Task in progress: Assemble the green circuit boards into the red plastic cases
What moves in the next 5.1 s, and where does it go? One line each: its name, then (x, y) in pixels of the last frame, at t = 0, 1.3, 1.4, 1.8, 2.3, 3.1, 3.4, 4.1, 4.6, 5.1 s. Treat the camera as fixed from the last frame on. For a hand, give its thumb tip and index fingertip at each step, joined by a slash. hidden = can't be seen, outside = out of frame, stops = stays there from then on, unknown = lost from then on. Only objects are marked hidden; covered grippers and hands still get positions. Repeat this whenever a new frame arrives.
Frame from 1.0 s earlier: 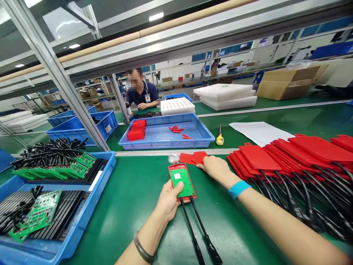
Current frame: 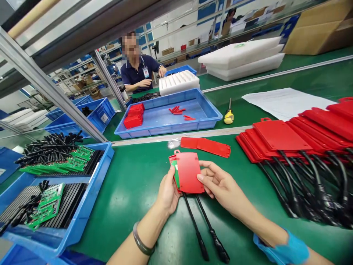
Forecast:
red plastic case with green circuit board and black cables: (179, 174) (188, 177) (191, 178) (198, 178) (199, 197) (191, 186) (191, 189) (181, 173) (198, 164) (290, 126)
flat red plastic cover: (189, 173) (189, 176) (191, 177) (198, 178) (199, 194) (191, 188) (191, 192) (182, 172) (198, 162) (291, 124)
left hand: (176, 166)/(187, 168) (187, 172)/(192, 173) (188, 173)/(192, 168) (192, 177)/(193, 167) (206, 203)/(207, 194) (196, 190)/(192, 184) (197, 194)/(192, 187) (185, 182)/(190, 181) (182, 181)/(196, 176) (183, 180)/(199, 177)
right hand: (196, 174)/(195, 166) (196, 176)/(197, 168) (197, 175)/(189, 172) (201, 174)/(191, 175) (195, 182)/(197, 210) (199, 190)/(197, 188) (200, 192)/(197, 192) (193, 204)/(192, 179) (210, 184)/(204, 168) (295, 139)/(299, 134)

